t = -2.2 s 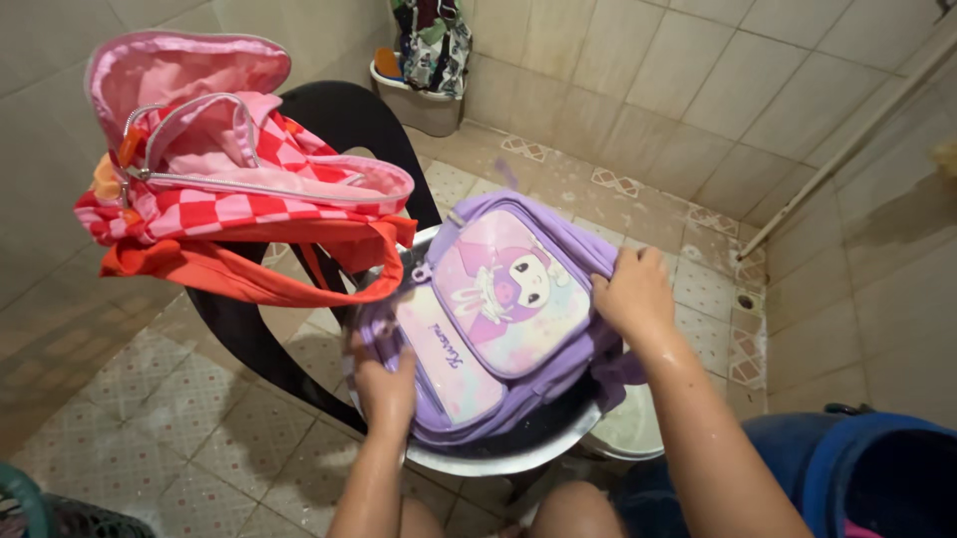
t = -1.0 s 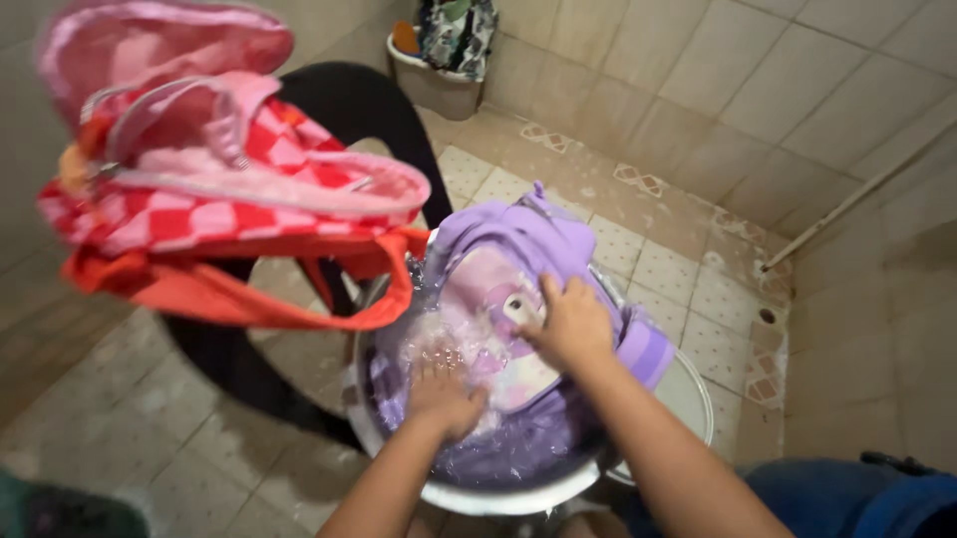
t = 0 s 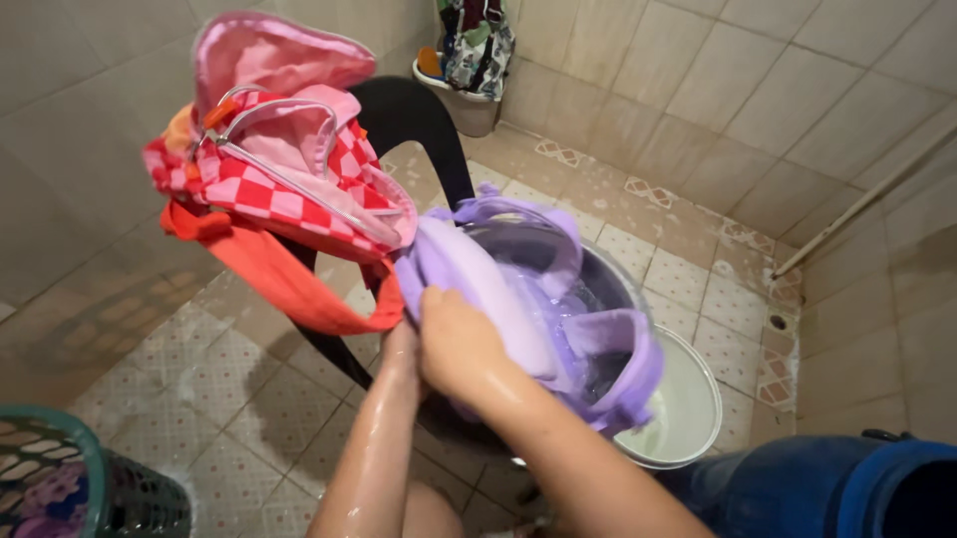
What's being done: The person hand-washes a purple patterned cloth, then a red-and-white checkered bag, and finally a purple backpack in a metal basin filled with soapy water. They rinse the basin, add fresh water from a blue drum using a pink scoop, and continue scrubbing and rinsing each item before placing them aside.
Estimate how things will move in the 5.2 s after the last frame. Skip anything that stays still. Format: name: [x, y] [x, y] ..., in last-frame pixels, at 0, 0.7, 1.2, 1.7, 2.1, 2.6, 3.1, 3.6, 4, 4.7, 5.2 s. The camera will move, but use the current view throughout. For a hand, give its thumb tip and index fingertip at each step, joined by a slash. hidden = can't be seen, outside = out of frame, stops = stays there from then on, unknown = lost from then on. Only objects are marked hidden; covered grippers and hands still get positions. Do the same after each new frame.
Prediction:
purple cartoon backpack: [516, 317] [517, 325] [505, 320] [502, 340] [526, 332] [528, 332] [516, 332] [521, 345] [514, 339] [514, 324] [568, 309]
left hand: [421, 303]/[442, 302] [429, 334]/[410, 313] [487, 325]/[462, 275] [490, 341]/[459, 297] [492, 339]/[468, 293] [489, 308]/[474, 298] [532, 305]/[523, 276] [514, 331]/[505, 294] [543, 401]/[506, 330] [514, 371]/[505, 356] [483, 322]/[475, 290]
right hand: [429, 343]/[437, 311] [487, 369]/[488, 310] [541, 281]/[549, 272] [543, 316]/[586, 302] [593, 293]/[598, 280] [540, 322]/[548, 269] [528, 322]/[533, 279] [530, 342]/[541, 294] [530, 329]/[543, 286] [562, 394]/[542, 345] [577, 277]/[586, 224]

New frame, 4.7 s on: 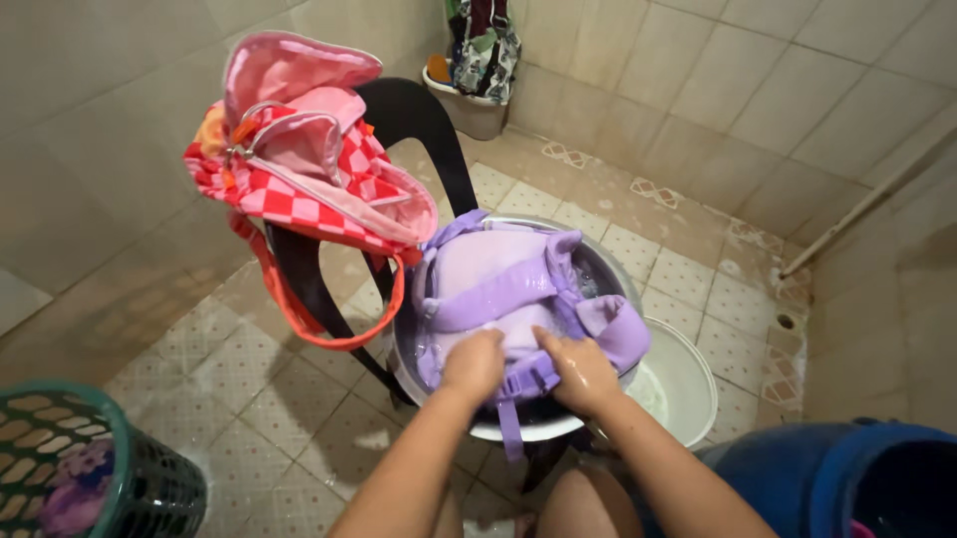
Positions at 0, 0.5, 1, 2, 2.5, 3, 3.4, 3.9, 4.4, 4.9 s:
purple cartoon backpack: [508, 311] [555, 293] [509, 274] [512, 315] [504, 301] [503, 305] [503, 303] [504, 306] [506, 305] [516, 302]
left hand: [508, 356]/[500, 342] [474, 305]/[467, 274] [511, 228]/[490, 195] [528, 328]/[497, 293] [521, 365]/[498, 319] [474, 336]/[464, 314] [470, 348]/[464, 335] [482, 354]/[486, 322] [539, 377]/[534, 323] [572, 341]/[546, 311]
right hand: [554, 378]/[534, 330] [564, 262]/[572, 210] [574, 229]/[581, 210] [532, 277]/[533, 267] [528, 326]/[528, 303] [514, 348]/[503, 327] [474, 336]/[482, 313] [477, 369]/[468, 347] [555, 349]/[571, 327] [577, 356]/[580, 336]

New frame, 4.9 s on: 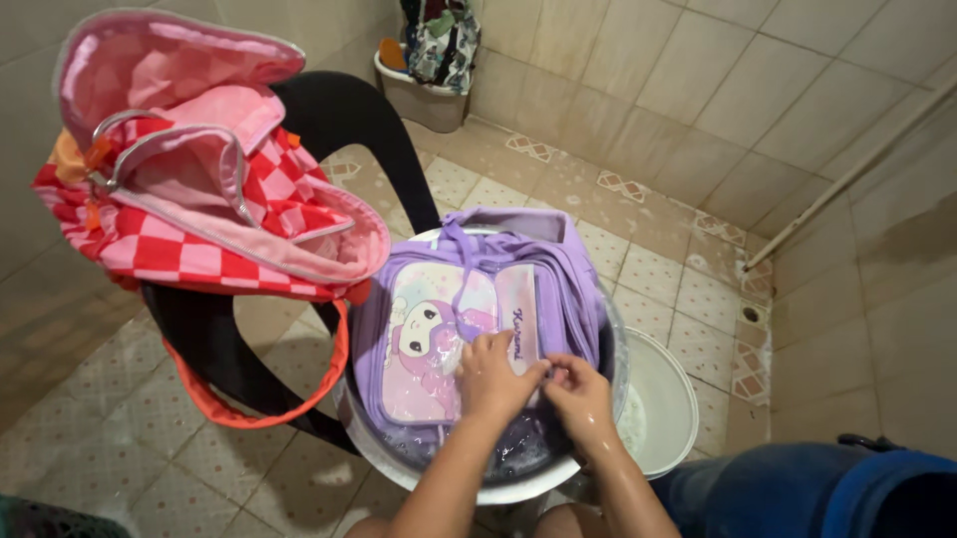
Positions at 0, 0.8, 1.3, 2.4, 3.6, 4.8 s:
purple cartoon backpack: [478, 326] [463, 332] [457, 331] [472, 346] [420, 361] [420, 362]
white plastic bucket: [650, 403] [650, 403] [650, 403] [650, 403] [634, 409] [627, 356]
left hand: [540, 368]/[511, 335] [488, 362]/[489, 304] [488, 343]/[484, 327] [506, 350]/[515, 310] [509, 371]/[490, 335] [518, 376]/[497, 337]
right hand: [546, 382]/[549, 359] [558, 345]/[580, 300] [555, 337]/[571, 309] [565, 335]/[598, 296] [615, 458]/[594, 461] [655, 320]/[651, 337]

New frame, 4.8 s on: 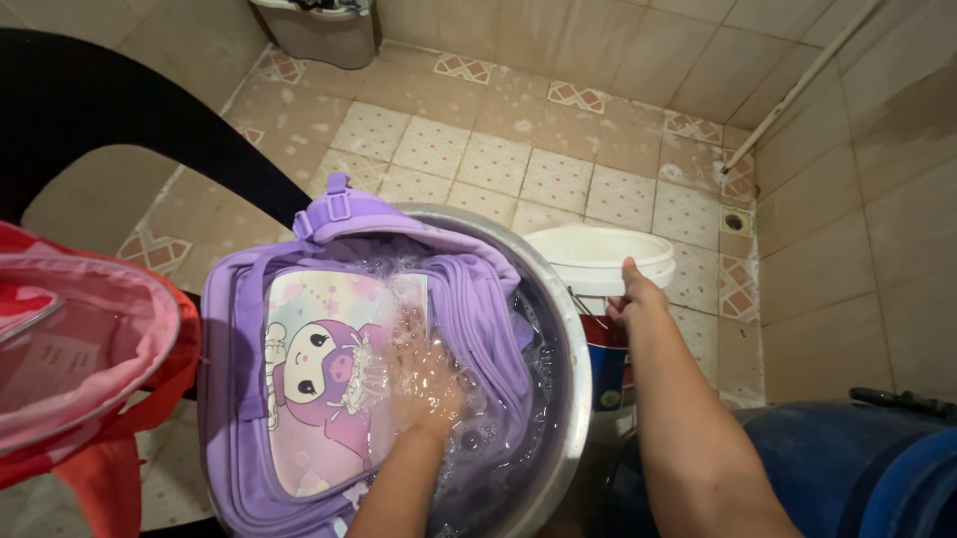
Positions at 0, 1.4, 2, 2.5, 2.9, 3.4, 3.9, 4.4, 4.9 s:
purple cartoon backpack: [359, 359] [339, 356] [346, 350] stops
white plastic bucket: [598, 306] [639, 321] [663, 318] [644, 270] [718, 154] [723, 135] [704, 227] [633, 333] [615, 365]
left hand: [466, 368]/[434, 324] [491, 282]/[477, 280] [586, 260]/[580, 257] [585, 261]/[576, 258] [580, 219]/[549, 193] [777, 158]/[744, 86] [493, 287]/[464, 223] [417, 414]/[396, 349] outside
right hand: [627, 256]/[625, 275] [608, 304]/[628, 293] [535, 289]/[532, 272] [684, 214]/[709, 222] [866, 162]/[840, 194] [806, 287]/[779, 246] [699, 244]/[719, 251] [566, 364]/[572, 356] [562, 211]/[577, 206]

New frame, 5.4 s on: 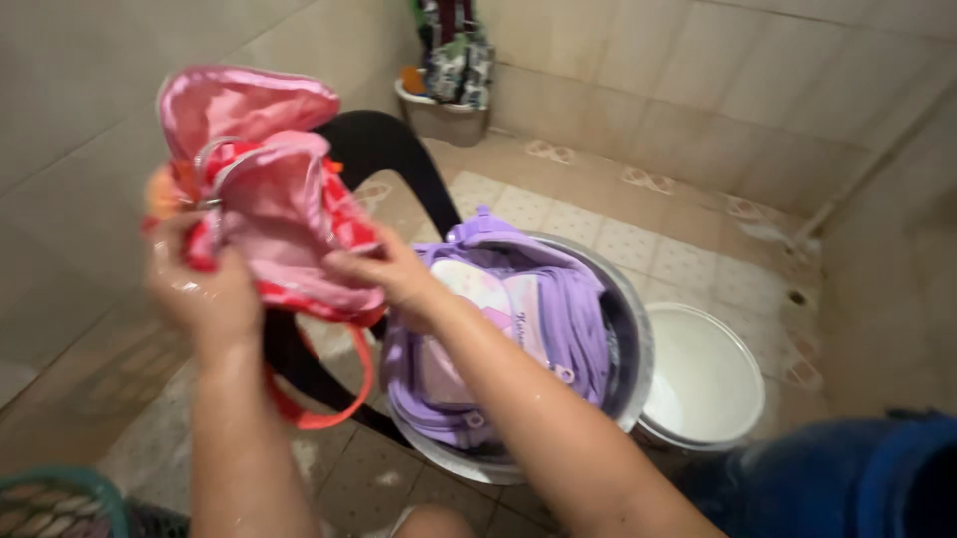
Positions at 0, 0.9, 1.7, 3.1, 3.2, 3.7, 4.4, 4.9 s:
red and pink checkered bag: [262, 209] [802, 343] [694, 383] [720, 401] stops
left hand: [226, 239]/[207, 221] [817, 350]/[809, 316] [671, 450]/[677, 418] [832, 456]/[818, 454] [803, 471]/[796, 458] [773, 411]/[765, 411] outside/[952, 435] outside
right hand: [338, 263]/[352, 220] [814, 408]/[827, 376] outside outside outside outside outside/[842, 526] outside

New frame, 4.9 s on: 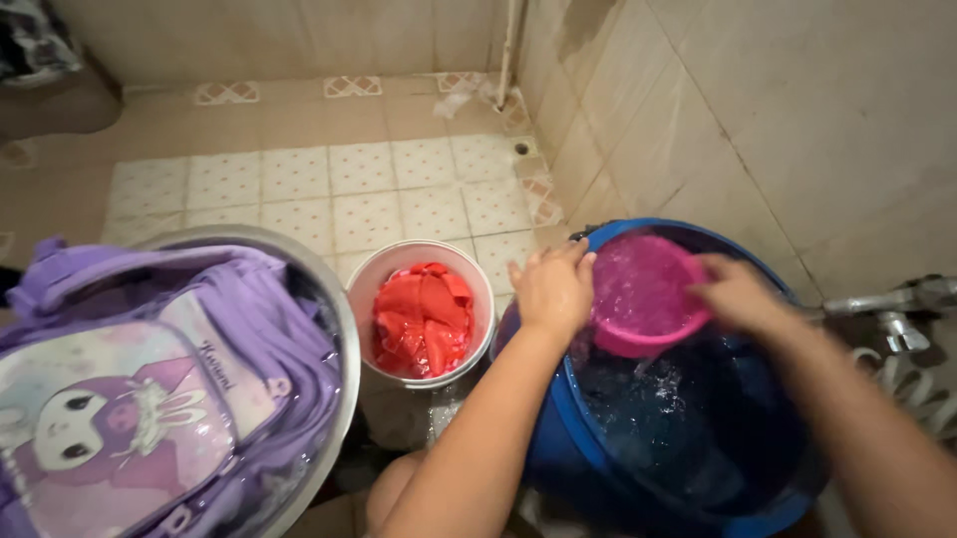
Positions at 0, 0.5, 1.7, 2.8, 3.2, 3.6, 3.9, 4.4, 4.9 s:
pink water scoop: [646, 293] [628, 179] [578, 347] [608, 231] [567, 141] [661, 322] [585, 376] [612, 318] [648, 155]
left hand: [591, 259]/[583, 244] [517, 261]/[511, 262] [581, 262]/[580, 236] [472, 298]/[471, 293] [444, 297]/[454, 283] [591, 264]/[569, 243] [578, 269]/[574, 242] [580, 267]/[574, 243] [526, 279]/[522, 276]
right hand: [690, 292]/[687, 271] [692, 196]/[698, 110] [582, 344]/[581, 322] [657, 207]/[631, 154] [541, 200]/[521, 160] [683, 303]/[680, 294] [591, 348]/[590, 335] [645, 306]/[640, 283] [730, 183]/[738, 123]

